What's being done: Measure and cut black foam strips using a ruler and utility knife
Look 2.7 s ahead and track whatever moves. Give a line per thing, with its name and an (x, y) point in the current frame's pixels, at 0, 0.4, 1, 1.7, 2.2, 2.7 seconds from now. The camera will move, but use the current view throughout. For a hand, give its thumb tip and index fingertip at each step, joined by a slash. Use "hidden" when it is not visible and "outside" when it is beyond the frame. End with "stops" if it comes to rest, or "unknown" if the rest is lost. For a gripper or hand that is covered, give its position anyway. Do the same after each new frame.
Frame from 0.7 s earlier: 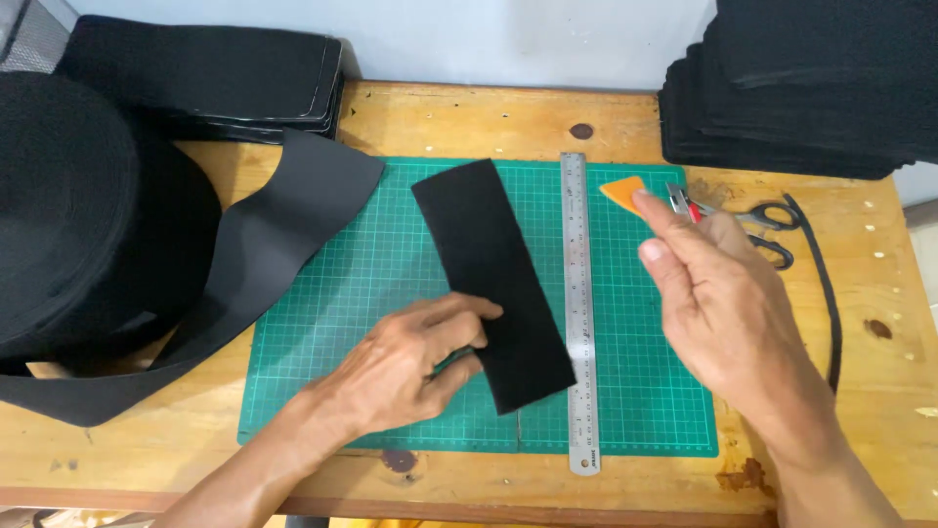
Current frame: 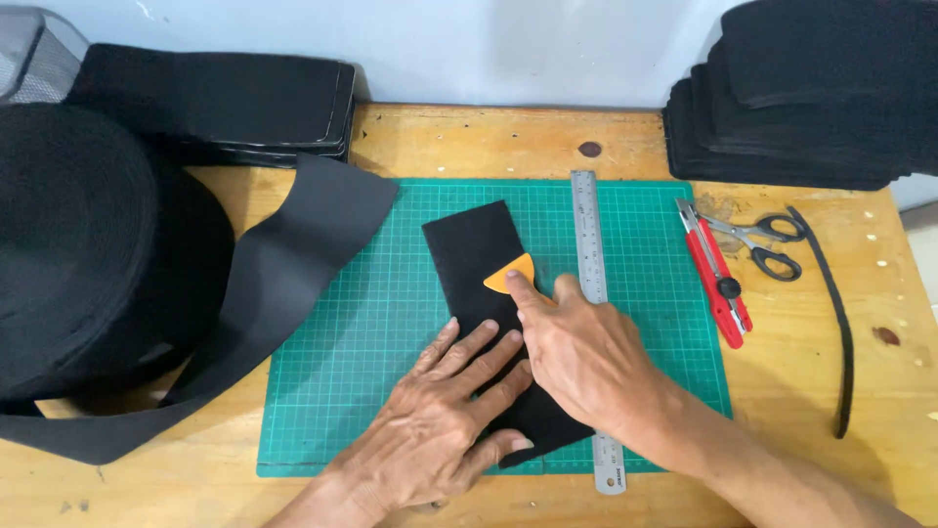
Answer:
orange triangular tailor's chalk: (511, 274) (492, 216) (483, 283) (460, 282) (432, 239) (511, 220)
left hand: (526, 439)/(533, 364) (524, 437)/(530, 364) (519, 437)/(527, 361) (516, 435)/(525, 372) (514, 437)/(522, 364) (517, 440)/(495, 331)
right hand: (522, 326)/(515, 273) (497, 256)/(492, 212) (500, 327)/(479, 278) (480, 326)/(457, 282) (448, 275)/(435, 240) (532, 258)/(512, 210)

